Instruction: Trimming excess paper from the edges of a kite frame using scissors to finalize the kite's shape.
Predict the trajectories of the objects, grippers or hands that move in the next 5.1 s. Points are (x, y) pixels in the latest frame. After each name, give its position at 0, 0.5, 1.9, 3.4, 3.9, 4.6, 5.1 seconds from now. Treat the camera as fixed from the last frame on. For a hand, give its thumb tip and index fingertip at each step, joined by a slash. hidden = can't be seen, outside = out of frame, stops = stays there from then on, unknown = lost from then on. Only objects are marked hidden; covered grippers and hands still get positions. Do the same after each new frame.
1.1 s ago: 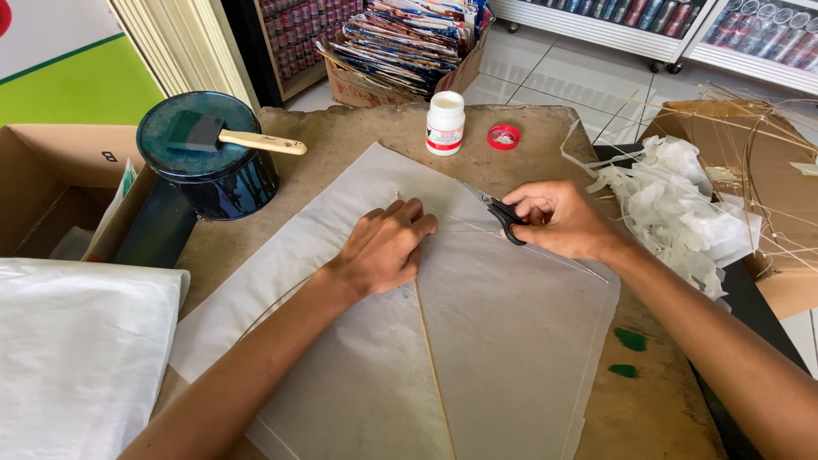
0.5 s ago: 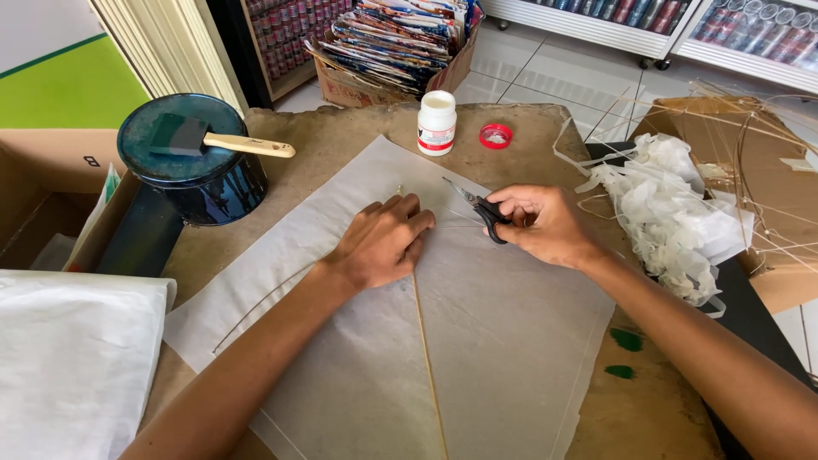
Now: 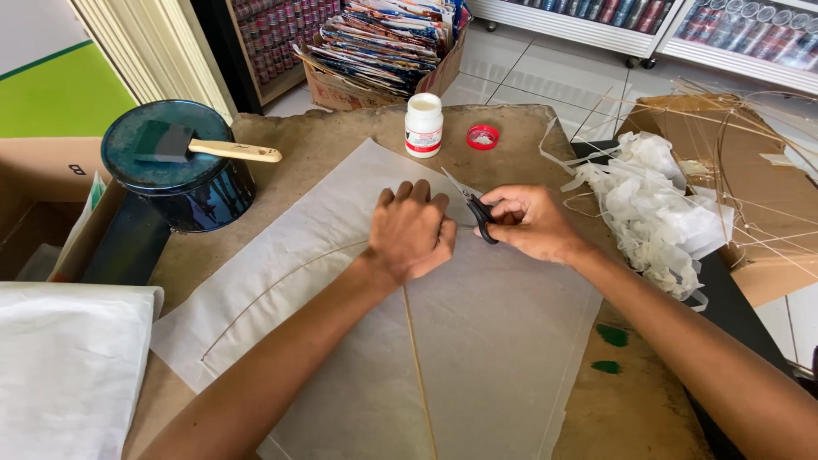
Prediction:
black-handled scissors: (473, 204) (496, 190) (506, 193) (529, 181) (540, 174) (533, 180) (529, 186)
white paper kite with bamboo frame: (412, 330) (395, 327) (395, 307) (397, 317) stops
left hand: (444, 222)/(437, 219) (438, 235)/(429, 220) (443, 193)/(433, 182) (455, 204)/(452, 194) (458, 206)/(455, 195) (458, 206)/(459, 196) (467, 207)/(473, 192)
right hand: (483, 233)/(475, 204) (510, 221)/(498, 189) (514, 221)/(511, 189) (530, 208)/(534, 175) (540, 201)/(541, 170) (537, 208)/(535, 178) (533, 207)/(532, 179)

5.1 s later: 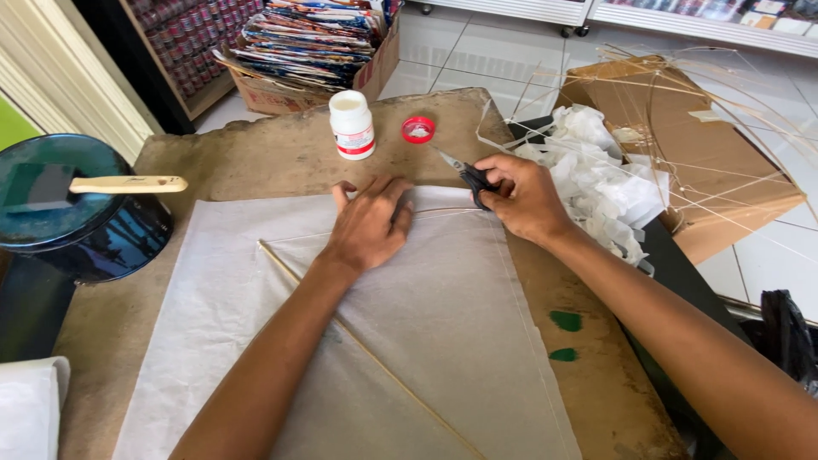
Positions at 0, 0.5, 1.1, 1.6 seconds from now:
left hand: (408, 207)/(413, 190) (407, 202)/(416, 187) (398, 201)/(403, 184) (373, 214)/(385, 193)

